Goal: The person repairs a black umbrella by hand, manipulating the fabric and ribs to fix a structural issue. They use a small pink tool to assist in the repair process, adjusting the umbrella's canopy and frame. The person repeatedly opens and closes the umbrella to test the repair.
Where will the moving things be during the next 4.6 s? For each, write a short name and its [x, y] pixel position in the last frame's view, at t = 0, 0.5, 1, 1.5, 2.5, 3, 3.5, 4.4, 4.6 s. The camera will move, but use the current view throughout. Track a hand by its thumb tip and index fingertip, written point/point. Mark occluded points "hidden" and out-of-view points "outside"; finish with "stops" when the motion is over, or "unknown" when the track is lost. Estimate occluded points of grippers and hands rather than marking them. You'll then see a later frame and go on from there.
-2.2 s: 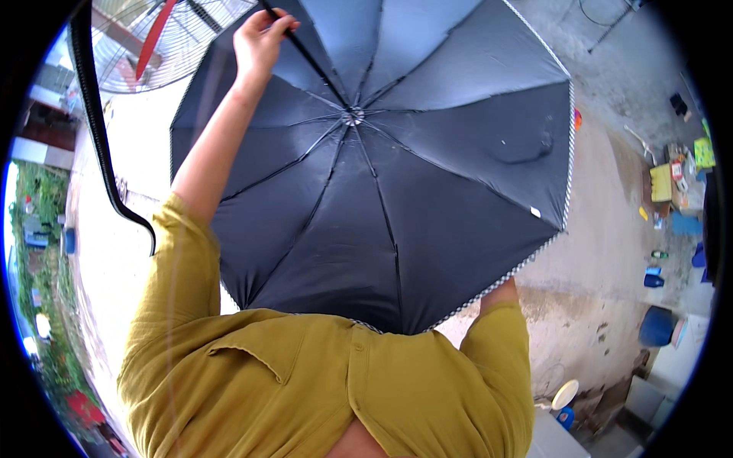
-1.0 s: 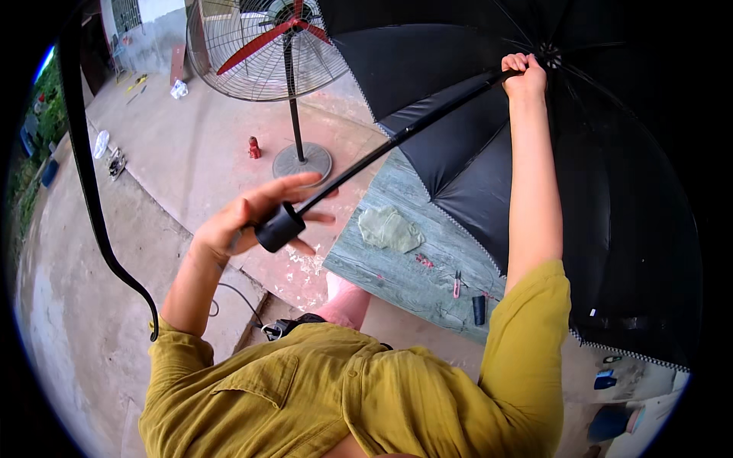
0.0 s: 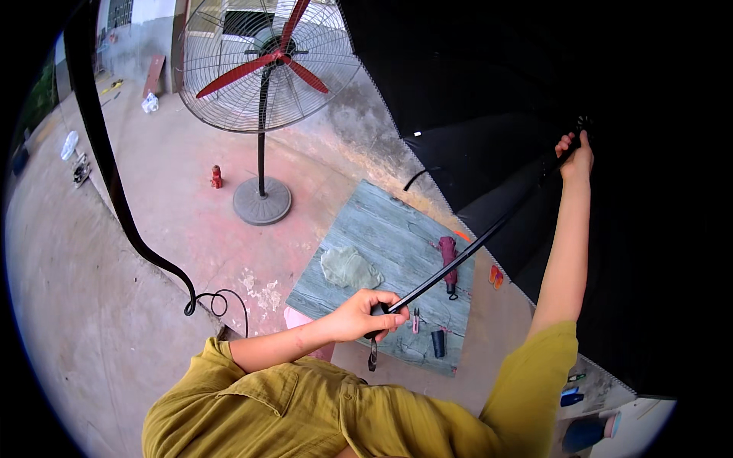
black umbrella with checkered trim: [573, 128] [537, 138] [482, 181] [520, 147] [532, 122] [541, 119] [557, 134] [564, 146] [557, 151]
left hand: [403, 322]/[407, 320] [410, 293]/[407, 298] [405, 290]/[402, 295] [404, 298]/[398, 308] [407, 273]/[406, 285] [377, 266]/[383, 283] [378, 275]/[385, 296] [379, 279]/[385, 300] [369, 292]/[373, 309]
right hand: [583, 128]/[570, 133] [528, 137]/[516, 143] [491, 149]/[479, 159] [521, 139]/[509, 146] [531, 123]/[520, 131] [532, 115]/[525, 127] [548, 124]/[542, 136] [557, 146]/[550, 161] [564, 149]/[553, 178]

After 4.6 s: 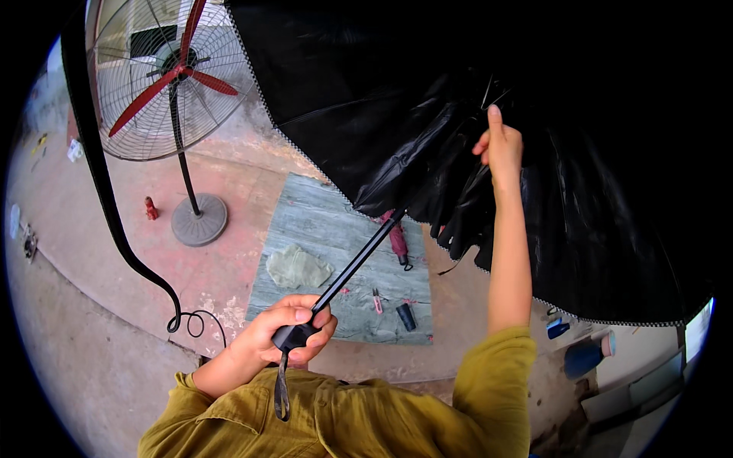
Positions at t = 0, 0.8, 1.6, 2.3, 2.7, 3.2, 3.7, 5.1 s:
black umbrella with checkered trim: [481, 112] [505, 164] [494, 157] [504, 167] [507, 170] [493, 169] [491, 186] [480, 172]
left hand: [303, 309]/[313, 324] [303, 360]/[302, 367] [296, 343]/[302, 352] [298, 339]/[304, 348] [296, 338]/[303, 350] [306, 342]/[308, 351] [328, 368]/[324, 368] [324, 362]/[317, 364]
right hand: [490, 105]/[483, 137] [517, 61]/[502, 27] [539, 120]/[536, 94] [558, 120]/[559, 80] [556, 117]/[556, 68] [531, 128]/[521, 120] [507, 108]/[495, 73] [509, 94]/[485, 64]

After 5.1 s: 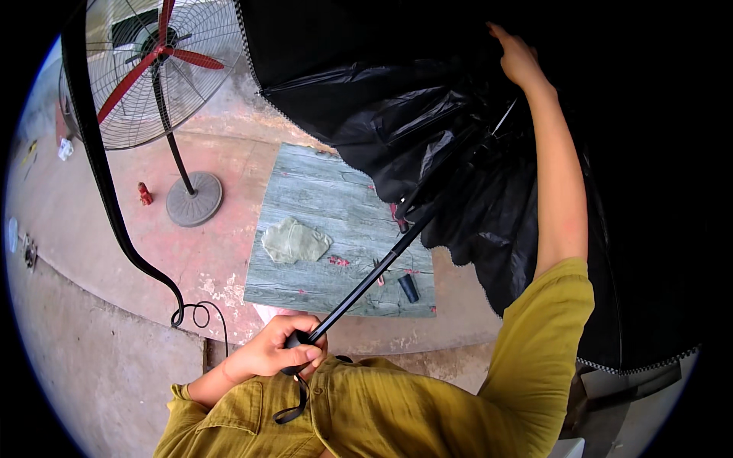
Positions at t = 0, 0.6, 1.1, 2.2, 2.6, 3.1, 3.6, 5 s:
black umbrella with checkered trim: [490, 135] [490, 136] [498, 126] [467, 107] [476, 98] [472, 52] [480, 25] [461, 49]
left hand: [322, 352]/[315, 354] [327, 347]/[319, 349] [327, 351]/[321, 354] [312, 342]/[307, 344] [324, 335]/[319, 340] [321, 340]/[321, 343] [336, 341]/[331, 346] [385, 298]/[381, 330]
right hand: [516, 54]/[490, 21] [520, 61]/[491, 23] [518, 66]/[488, 26] [516, 81]/[511, 87] [469, 105]/[451, 110] [464, 53]/[449, 59] [460, 23]/[466, 33] [438, 49]/[445, 52]

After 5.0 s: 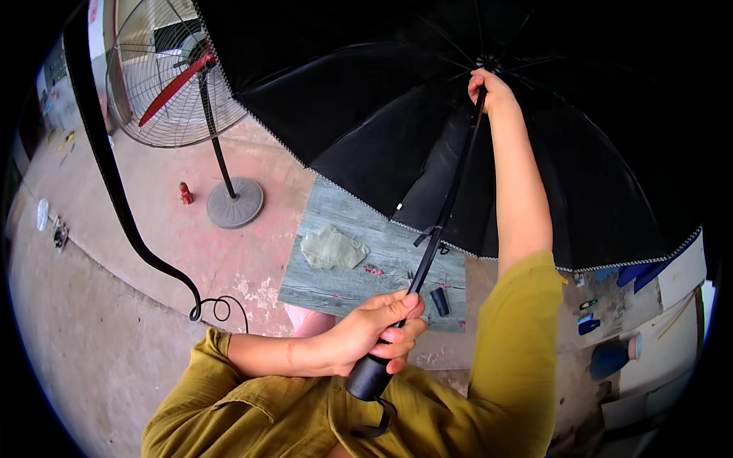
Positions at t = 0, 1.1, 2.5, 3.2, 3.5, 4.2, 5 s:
black umbrella with checkered trim: [487, 69] [433, 124] [382, 230] [379, 243] [379, 242] [358, 220] [341, 221]
left hand: [414, 290]/[408, 319] [443, 192]/[444, 181] [319, 265]/[315, 257] [315, 257]/[314, 256] [319, 257]/[317, 253] [309, 242]/[307, 240] [289, 253]/[288, 252]
right hand: [470, 69]/[476, 72] [463, 111]/[458, 114] [386, 210]/[389, 214] [360, 308]/[361, 300] [458, 331]/[476, 322] [510, 247]/[509, 233] [459, 296]/[459, 296]

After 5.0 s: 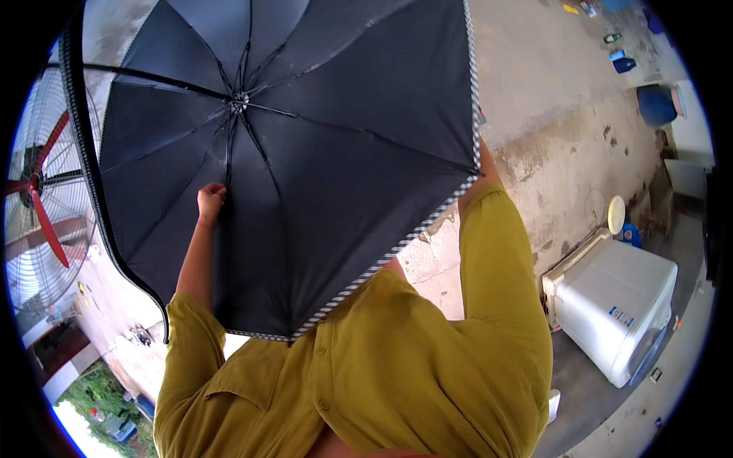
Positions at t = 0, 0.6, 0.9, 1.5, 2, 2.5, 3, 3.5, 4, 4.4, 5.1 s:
black umbrella with checkered trim: [240, 105] [237, 101] [227, 119] stops
sewing needle with thread: hidden [514, 29] [264, 6] [171, 270] [159, 270] [205, 296] [208, 301] [229, 308] [216, 295] [228, 290] [230, 283]
left hand: [224, 187]/[224, 185] [228, 174]/[219, 157] [171, 150]/[178, 99] [152, 284]/[167, 277] [155, 284]/[172, 274] [187, 294]/[203, 287] [208, 310]/[225, 305] [219, 307]/[225, 301] [206, 313]/[223, 314] [214, 283]/[225, 289] [219, 290]/[231, 294]
right hand: [444, 83]/[443, 81] [512, 18]/[510, 17] [281, 22]/[289, 12] [191, 264]/[188, 251] [207, 286]/[207, 285] [212, 291]/[209, 295] [211, 294]/[192, 291] [233, 313]/[234, 307] [230, 272]/[215, 284] [234, 289]/[239, 304] [364, 212]/[388, 207]

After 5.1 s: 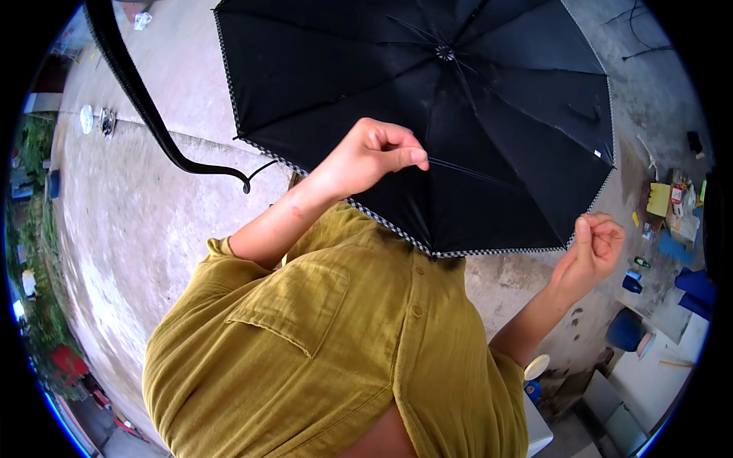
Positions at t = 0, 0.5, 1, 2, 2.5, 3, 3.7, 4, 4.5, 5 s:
sewing needle with thread: [436, 161] [421, 139] [426, 139] [412, 97] [410, 91] [407, 91] stops
left hand: [425, 156]/[425, 168] [409, 132]/[404, 133] [394, 58]/[388, 52] [393, 97]/[391, 94] [396, 91]/[394, 89] stops
right hand: [576, 219]/[596, 228] [548, 201]/[550, 186] [441, 136]/[433, 137] [415, 100]/[417, 99] [416, 95]/[416, 94] [413, 95]/[415, 95] [412, 94]/[413, 94] stops

